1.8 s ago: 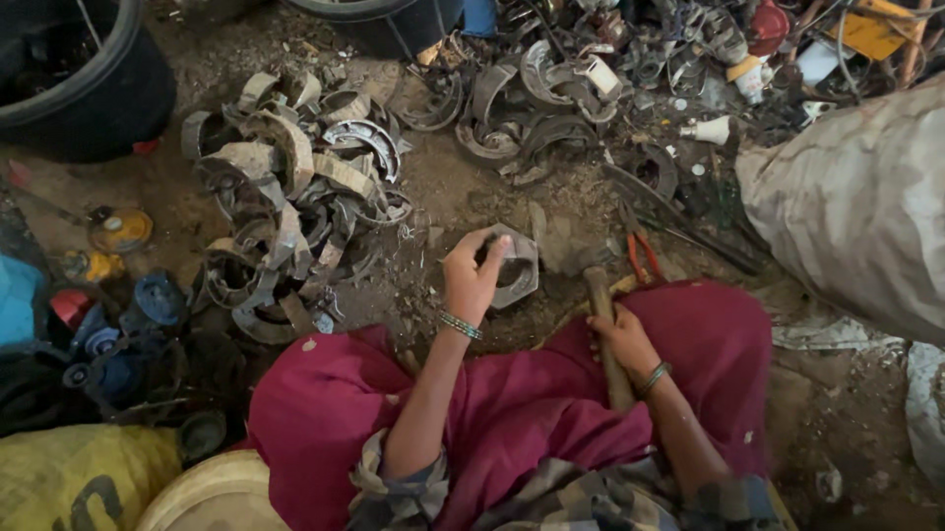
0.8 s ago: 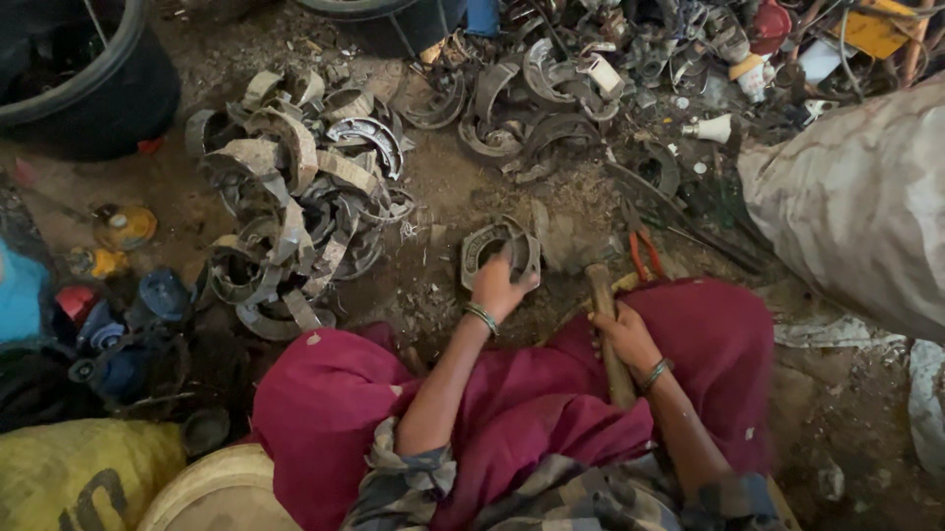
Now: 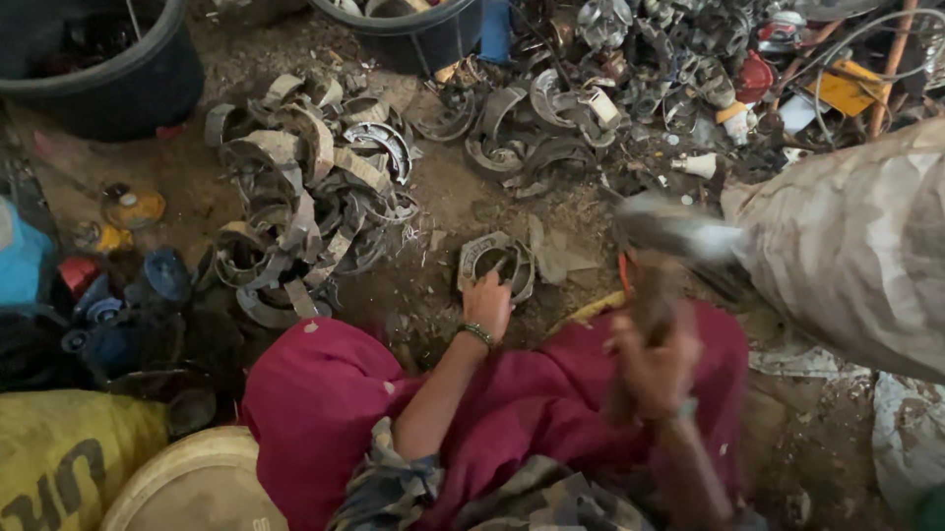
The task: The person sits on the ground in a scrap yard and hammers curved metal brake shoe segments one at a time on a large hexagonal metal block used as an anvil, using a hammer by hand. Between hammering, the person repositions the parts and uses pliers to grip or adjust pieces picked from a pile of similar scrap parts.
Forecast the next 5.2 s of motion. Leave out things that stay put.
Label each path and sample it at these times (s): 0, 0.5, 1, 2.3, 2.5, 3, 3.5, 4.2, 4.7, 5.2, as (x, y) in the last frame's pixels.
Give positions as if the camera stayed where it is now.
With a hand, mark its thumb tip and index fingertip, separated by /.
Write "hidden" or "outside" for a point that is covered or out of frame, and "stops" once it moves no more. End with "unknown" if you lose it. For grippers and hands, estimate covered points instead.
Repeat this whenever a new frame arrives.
wooden-handled hammer: (654, 288) (575, 310) (794, 260) (634, 278) (783, 254) (612, 273) (568, 320) (714, 295) (654, 283) (572, 319)
left hand: (510, 303)/(508, 295) (508, 279)/(503, 266) (513, 310)/(510, 306) (508, 307)/(508, 305) (506, 306)/(505, 313) (507, 302)/(509, 288) (509, 312)/(510, 311) (517, 312)/(515, 308) (517, 301)/(514, 296) (506, 292)/(505, 291)
right hand: (621, 317)/(638, 300) (556, 321)/(575, 303) (689, 287)/(696, 277) (605, 314)/(625, 302) (683, 273)/(701, 263) (595, 305)/(616, 285) (568, 333)/(582, 309) (635, 310)/(628, 315) (619, 311)/(643, 300) (560, 341)/(582, 320)

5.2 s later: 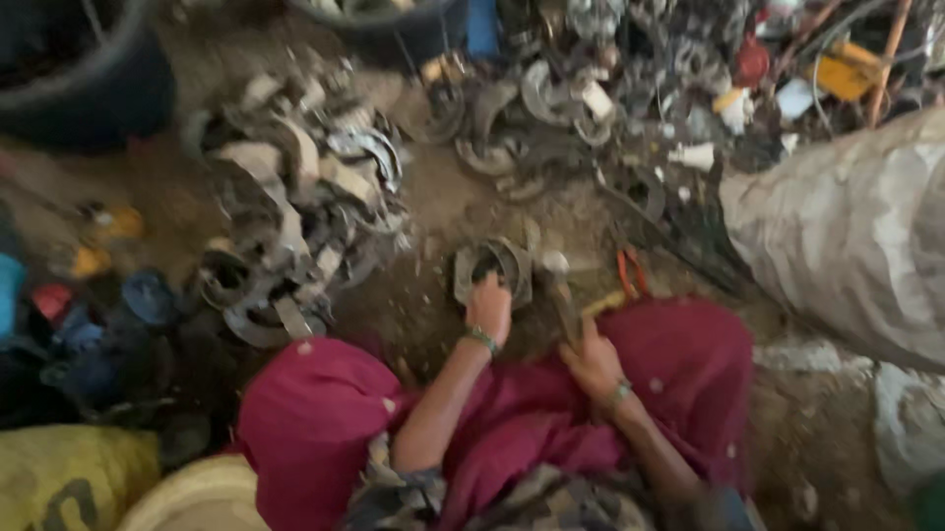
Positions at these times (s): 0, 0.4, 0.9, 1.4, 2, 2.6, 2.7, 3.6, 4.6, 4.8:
wooden-handled hammer: (570, 316) (694, 275) (578, 312) (806, 304) (632, 301) (582, 323) (583, 323) (571, 323) (563, 312) (563, 314)
curved metal brake shoe: (503, 255) (504, 254) (503, 252) (506, 255) (505, 253) (503, 253) (504, 250) (493, 248) (479, 241) (477, 249)
left hand: (502, 291)/(501, 289) (507, 300)/(509, 290) (505, 283)/(499, 268) (509, 302)/(511, 281) (506, 299)/(510, 276) (504, 295)/(506, 292) (507, 296)/(509, 283) (497, 287)/(499, 269) (427, 255)/(433, 253) (432, 255)/(439, 254)
right hand: (558, 339)/(580, 316) (649, 305)/(684, 286) (567, 342)/(588, 318) (700, 303)/(719, 286) (605, 335)/(626, 319) (571, 350)/(590, 328) (574, 347)/(593, 326) (558, 333)/(567, 322) (551, 320)/(565, 312) (553, 324)/(561, 319)

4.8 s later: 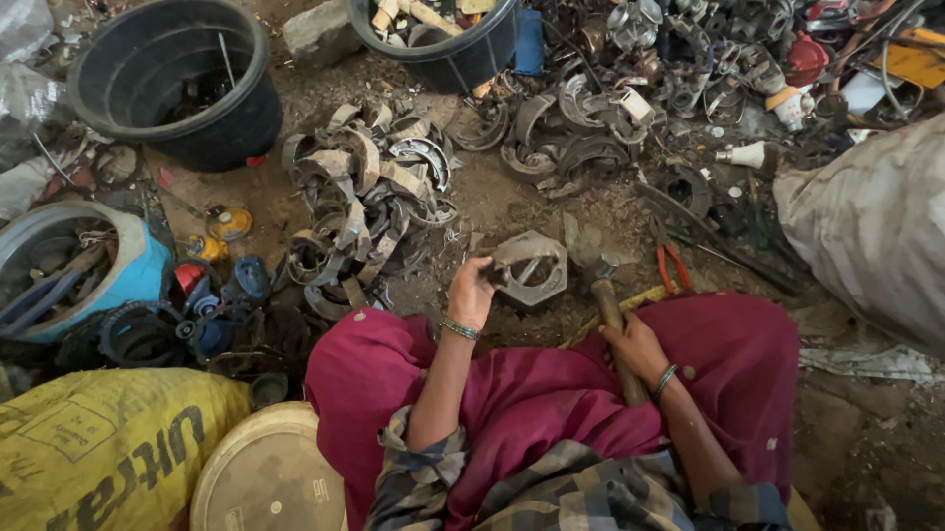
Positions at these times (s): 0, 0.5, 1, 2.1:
curved metal brake shoe: (524, 251) (547, 239) (545, 258) (551, 262)
left hand: (483, 255)/(490, 255) (543, 276)/(538, 261) (554, 308)/(545, 299) (550, 304)/(552, 300)
right hand: (600, 326)/(610, 323) (599, 327)/(618, 314) (608, 339)/(612, 333) (609, 349)/(631, 318)

